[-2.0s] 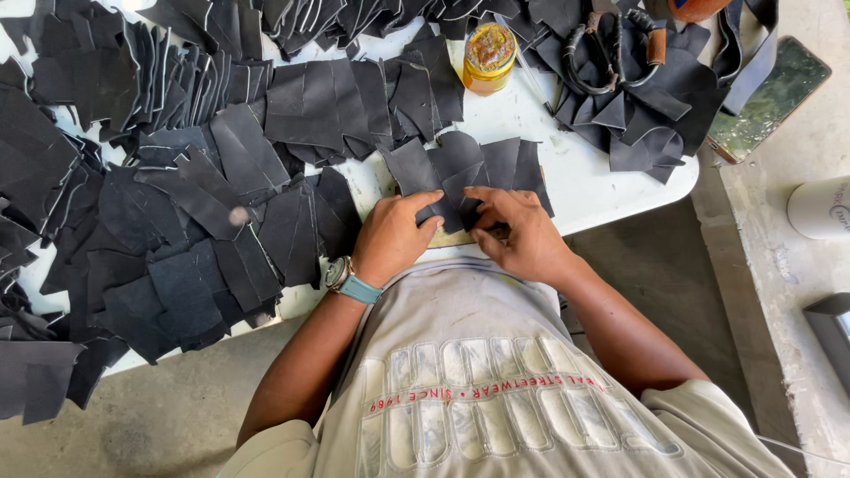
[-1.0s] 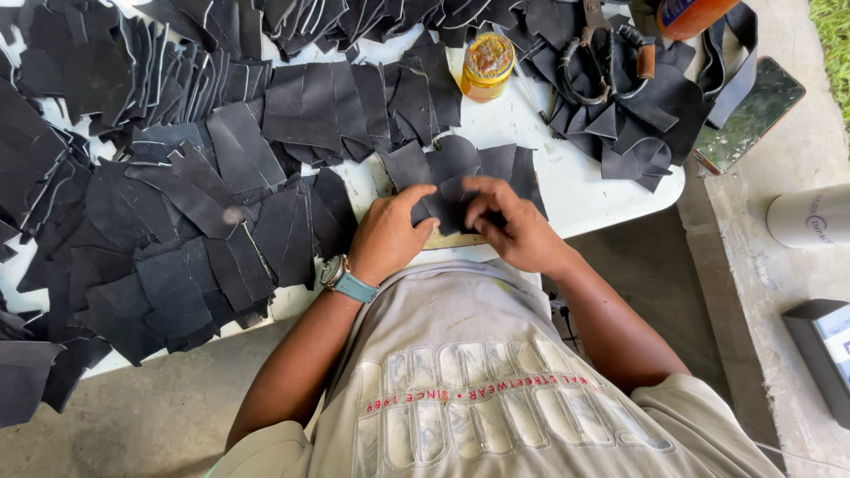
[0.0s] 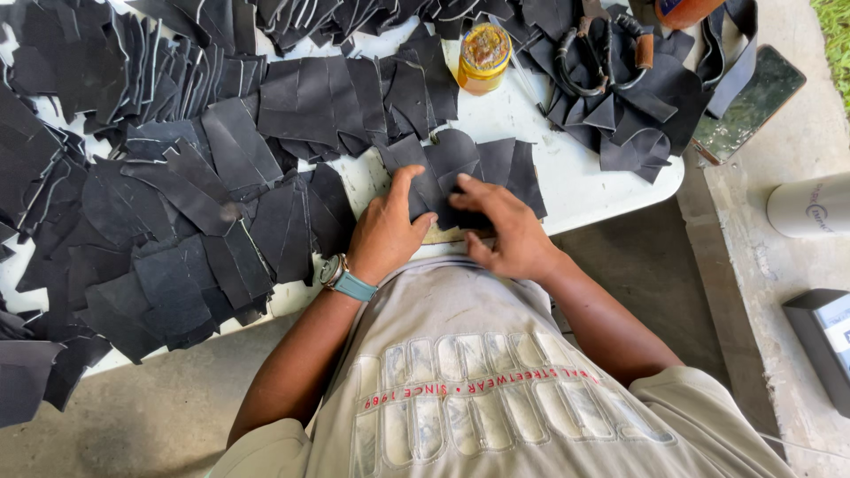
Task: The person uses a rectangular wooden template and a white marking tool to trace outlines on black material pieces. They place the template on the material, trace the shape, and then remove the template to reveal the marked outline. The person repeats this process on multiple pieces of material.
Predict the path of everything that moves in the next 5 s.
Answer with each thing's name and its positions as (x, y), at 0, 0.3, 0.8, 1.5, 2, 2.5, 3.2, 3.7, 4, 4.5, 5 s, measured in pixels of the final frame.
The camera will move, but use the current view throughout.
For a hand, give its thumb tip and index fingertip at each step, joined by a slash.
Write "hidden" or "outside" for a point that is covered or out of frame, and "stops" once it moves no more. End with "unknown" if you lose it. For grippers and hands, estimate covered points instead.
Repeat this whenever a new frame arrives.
black leather patchwork piece: (461, 167) (463, 175) (465, 174) (467, 162) (494, 183) (483, 176) (462, 197) (454, 190) (478, 229) (493, 216) (493, 216)
rectangular wooden template: (445, 235) (445, 235) (445, 235) (445, 235) (445, 235) (445, 235) (522, 168) (605, 96) (487, 175) (477, 185) (484, 185)
left hand: (434, 217)/(416, 165) (435, 217)/(406, 154) (428, 211)/(390, 143) (444, 186)/(446, 166) (460, 193)/(459, 162) (465, 179)/(461, 159) (399, 193)/(398, 185) (394, 194)/(390, 188) (388, 181)/(400, 179) (411, 212)/(403, 176) (412, 216)/(404, 180)
right hand: (475, 237)/(467, 177) (481, 228)/(478, 191) (477, 241)/(460, 208) (489, 202)/(497, 164) (487, 187)/(467, 108) (479, 179)/(475, 135) (520, 193)/(532, 129) (663, 109)/(689, 99) (550, 152)/(562, 131) (555, 184)/(560, 156) (551, 226)/(555, 167)

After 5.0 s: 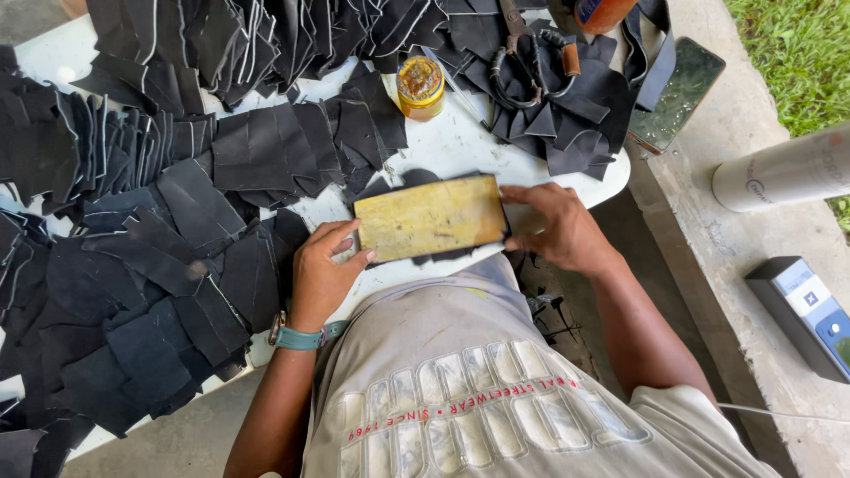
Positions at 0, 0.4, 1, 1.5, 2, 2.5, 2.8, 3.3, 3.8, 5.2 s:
rectangular wooden template: (430, 218) (423, 207) (421, 207) (420, 203) (421, 205) (423, 211) (423, 212) (424, 210) stops
left hand: (371, 252)/(358, 219) (361, 246)/(355, 220) (363, 245)/(352, 216) (393, 243)/(415, 222) (436, 247)/(442, 216) (378, 243)/(394, 209) (379, 246)/(395, 212) (370, 256)/(398, 207) (401, 246)/(413, 214) (402, 239)/(447, 204)
right hand: (507, 244)/(502, 187) (506, 229)/(493, 195) (500, 230)/(489, 188) (510, 235)/(487, 194) (479, 225)/(475, 195) (489, 214)/(481, 189) (490, 214)/(481, 191) (491, 213)/(483, 193) (511, 229)/(506, 181) (500, 241)/(486, 215)

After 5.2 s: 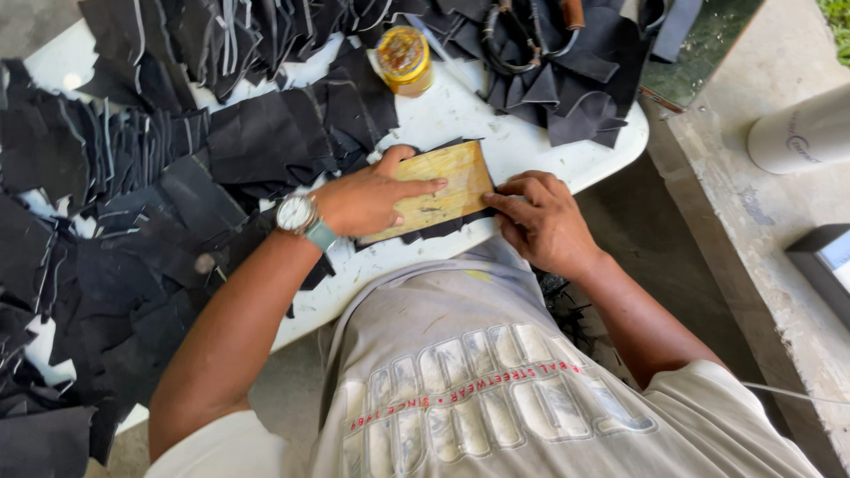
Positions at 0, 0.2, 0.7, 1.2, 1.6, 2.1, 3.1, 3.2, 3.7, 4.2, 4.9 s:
rectangular wooden template: (428, 190) (422, 197) (429, 190) (412, 199) stops
white marking pen: (444, 58) (444, 58) (444, 58) (456, 90) (466, 14) (481, 216) (490, 199) (532, 146) (318, 145) (324, 148) (408, 189)
left hand: (404, 225)/(447, 187) (393, 226)/(448, 187) (410, 210)/(428, 179) (462, 240)/(431, 193) (459, 244)/(420, 186) (431, 237)/(422, 190) (424, 227)/(412, 186) (423, 230)/(418, 191) (435, 222)/(428, 195) (458, 210)/(452, 214) (355, 234)/(332, 187)
right hand: (504, 223)/(487, 196) (501, 222)/(486, 199) (508, 225)/(493, 200) (469, 108)/(474, 82) (478, 71)/(477, 55) (506, 222)/(498, 191) (514, 201)/(496, 182) (499, 174)/(481, 165) (325, 186)/(330, 170) (340, 184)/(339, 175) (453, 232)/(423, 167)

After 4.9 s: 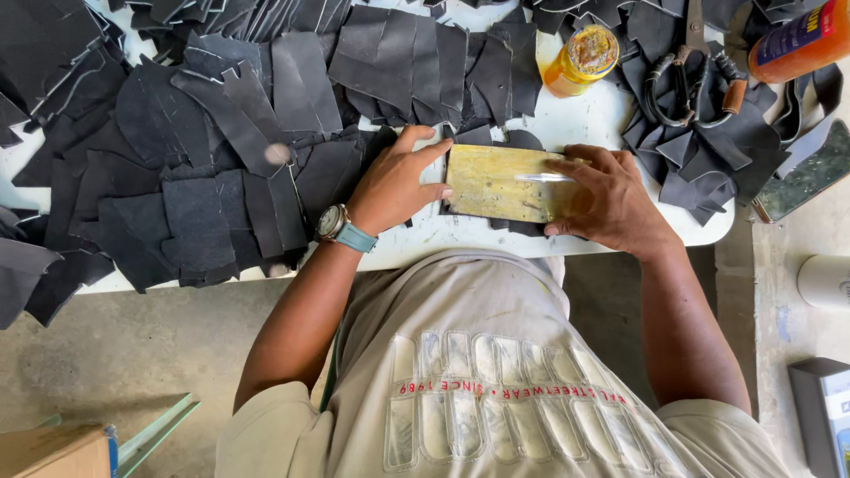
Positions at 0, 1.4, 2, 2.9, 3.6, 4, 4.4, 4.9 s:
rectangular wooden template: (518, 185) (526, 189) (522, 193) (523, 188) (534, 191) stops
white marking pen: (545, 178) (520, 225) (662, 199) (558, 261) (449, 100) (425, 121) (419, 124) (436, 110)
left hand: (447, 195)/(448, 139) (483, 200)/(500, 171) (477, 233)/(506, 188) (495, 227)/(502, 199) (529, 272)/(534, 208) (501, 225)/(516, 217) (499, 226)/(509, 218) (500, 231)/(518, 216)
right hand: (545, 236)/(548, 164) (544, 245)/(512, 206) (624, 210)/(627, 177) (577, 268)/(576, 217) (437, 136)/(444, 126) (429, 149)/(440, 131) (428, 154)/(432, 136) (438, 142)/(442, 125)

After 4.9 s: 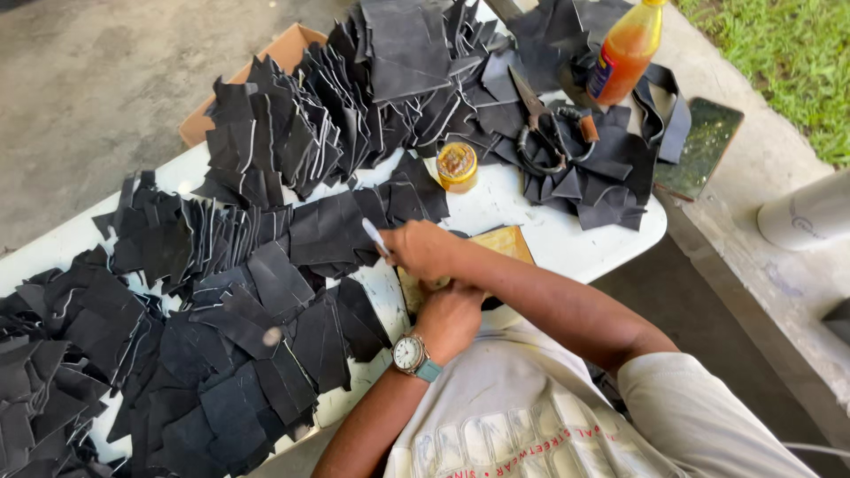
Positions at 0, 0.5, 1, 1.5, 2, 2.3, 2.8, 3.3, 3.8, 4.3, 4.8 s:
white marking pen: (377, 242) (405, 213) (399, 236) (362, 240) (385, 231) (390, 224) (469, 204) (396, 214) (399, 230) (396, 216) (402, 218)
left hand: (473, 305)/(484, 285) (483, 297)/(479, 271) (481, 295)/(476, 269) (477, 292)/(469, 271) (476, 296)/(471, 269) (475, 296)/(472, 270) (476, 296)/(472, 263) stops
right hand: (389, 262)/(387, 249) (404, 248)/(400, 243) (408, 253)/(406, 246) (381, 263)/(380, 249) (388, 258)/(387, 250) (393, 254)/(393, 247) (471, 230)/(472, 226) (402, 248)/(403, 242) (413, 249)/(417, 236) (393, 250)/(392, 245) (398, 249)/(397, 244)

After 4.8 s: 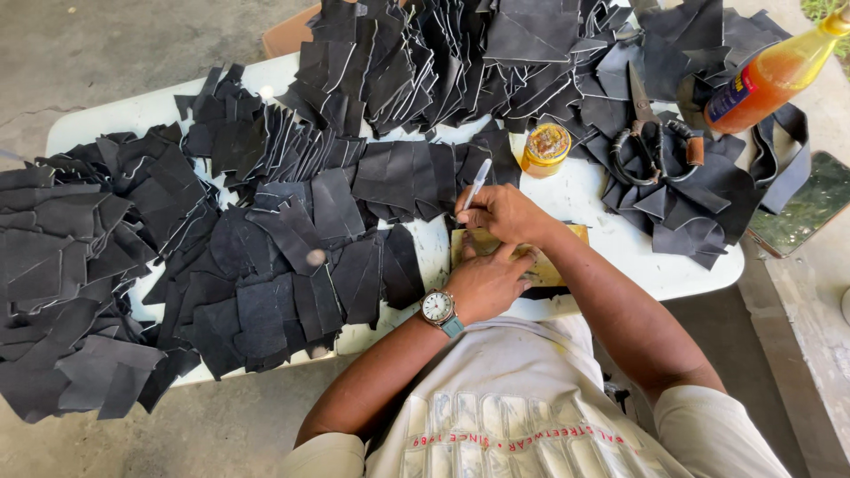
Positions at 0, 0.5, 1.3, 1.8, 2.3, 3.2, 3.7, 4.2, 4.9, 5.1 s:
white marking pen: (474, 187) (534, 187) (462, 181) (474, 180) (480, 182) (480, 192) (547, 188) (570, 196) (567, 194) (536, 185)
left hand: (527, 285)/(532, 252) (519, 285)/(525, 251) (524, 284)/(527, 254) (522, 286)/(526, 255) (522, 287)/(527, 255) (525, 285)/(530, 253) (531, 281)/(526, 256) (544, 282)/(556, 238) (541, 283)/(560, 243) (543, 285)/(562, 244)
right hand: (461, 217)/(461, 213) (522, 212)/(521, 212) (461, 215)/(462, 211) (458, 216)/(460, 214) (459, 217)/(458, 216) (477, 221)/(477, 214) (526, 216)/(527, 215) (562, 221)/(562, 217) (566, 218)/(567, 215) (535, 221)/(540, 217)

